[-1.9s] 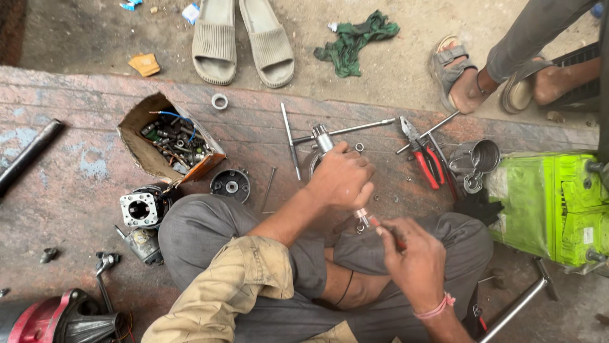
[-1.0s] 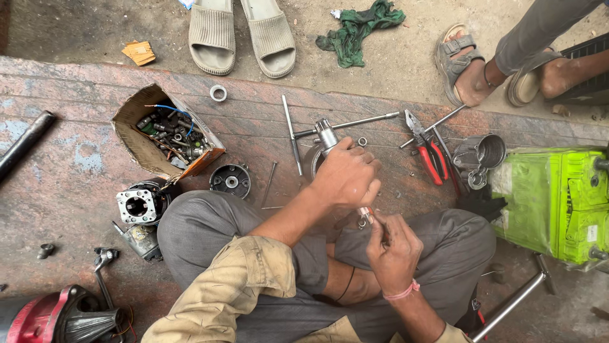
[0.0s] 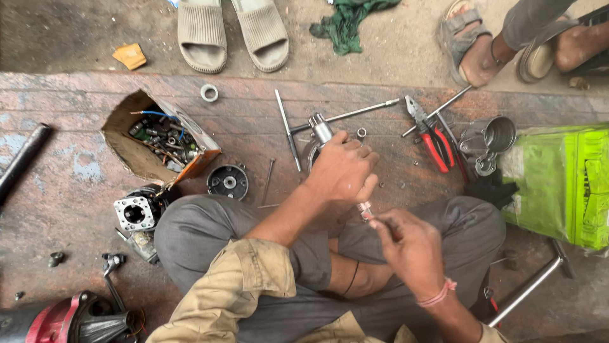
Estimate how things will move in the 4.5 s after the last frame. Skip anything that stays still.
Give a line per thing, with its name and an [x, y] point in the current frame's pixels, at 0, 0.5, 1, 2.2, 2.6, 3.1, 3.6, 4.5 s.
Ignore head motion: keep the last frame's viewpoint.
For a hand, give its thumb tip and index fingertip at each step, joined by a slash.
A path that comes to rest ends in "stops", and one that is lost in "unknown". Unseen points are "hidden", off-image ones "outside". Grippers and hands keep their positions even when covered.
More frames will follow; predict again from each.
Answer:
thin orange hacksaw blade: [390, 232] [400, 224] [399, 226] [392, 225] [385, 222] [384, 227] [385, 219] [393, 204]
right hand: [376, 221]/[377, 216] [384, 215]/[388, 213] [382, 213]/[387, 214] [379, 219]/[386, 210] [375, 215]/[381, 213] [375, 212]/[378, 208] [377, 216]/[383, 210] [391, 197]/[393, 192]

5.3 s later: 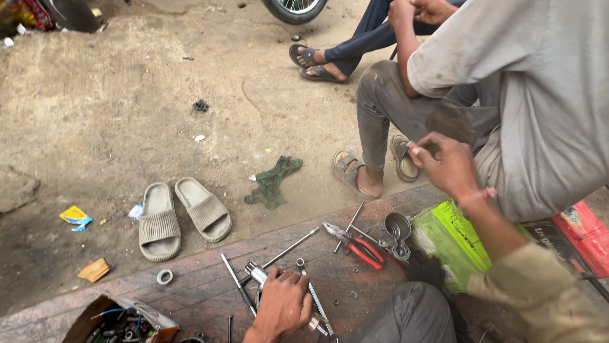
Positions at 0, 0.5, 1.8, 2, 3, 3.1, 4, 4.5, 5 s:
thin orange hacksaw blade: outside outside [352, 335] [350, 335] [348, 342] outside [345, 336] [345, 340] [345, 334]
left hand: [311, 294]/[303, 287] [316, 302]/[305, 297] [320, 302]/[308, 300] [321, 305]/[307, 300] [320, 304]/[307, 299] [321, 304]/[308, 299] [321, 305]/[308, 299] [318, 301]/[305, 296] [318, 298]/[304, 297]
right hand: [416, 149]/[419, 148] outside [339, 332]/[342, 328] [340, 333]/[343, 330] [336, 336]/[337, 333] [335, 339]/[338, 336] [338, 333]/[341, 331] [331, 327]/[335, 327] [333, 328]/[340, 326]

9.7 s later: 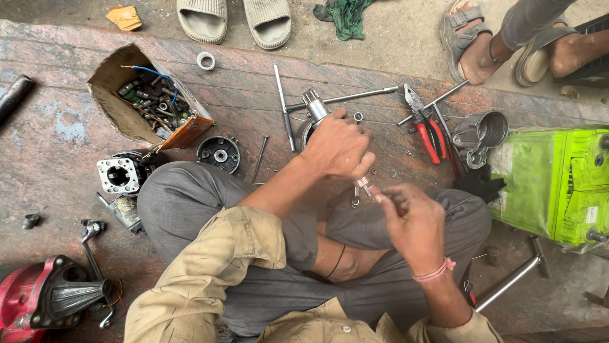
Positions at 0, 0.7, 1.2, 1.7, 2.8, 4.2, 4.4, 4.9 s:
right hand: [380, 196]/[384, 193] [379, 189]/[383, 189] [372, 187]/[374, 186] [373, 189]/[375, 188] [370, 191]/[375, 189] [369, 188]/[373, 187] [366, 195]/[371, 193] [373, 191]/[376, 189]

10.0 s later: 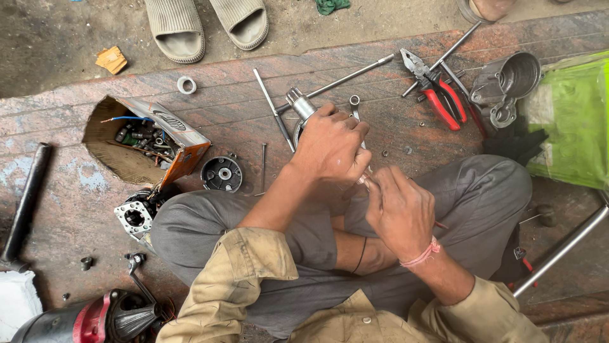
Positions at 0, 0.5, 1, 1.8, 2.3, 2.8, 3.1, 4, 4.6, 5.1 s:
thin orange hacksaw blade: [383, 187] [383, 190] [382, 192] [379, 195] [398, 206] [398, 201] [399, 198] [390, 195] stops
right hand: [370, 185]/[379, 185] [371, 187]/[379, 187] [372, 185]/[378, 184] [374, 191]/[376, 191] [381, 200]/[383, 187] [384, 197]/[390, 191] [386, 194]/[393, 193] [378, 190]/[384, 190] [380, 195]/[385, 191] [381, 196]/[386, 190]

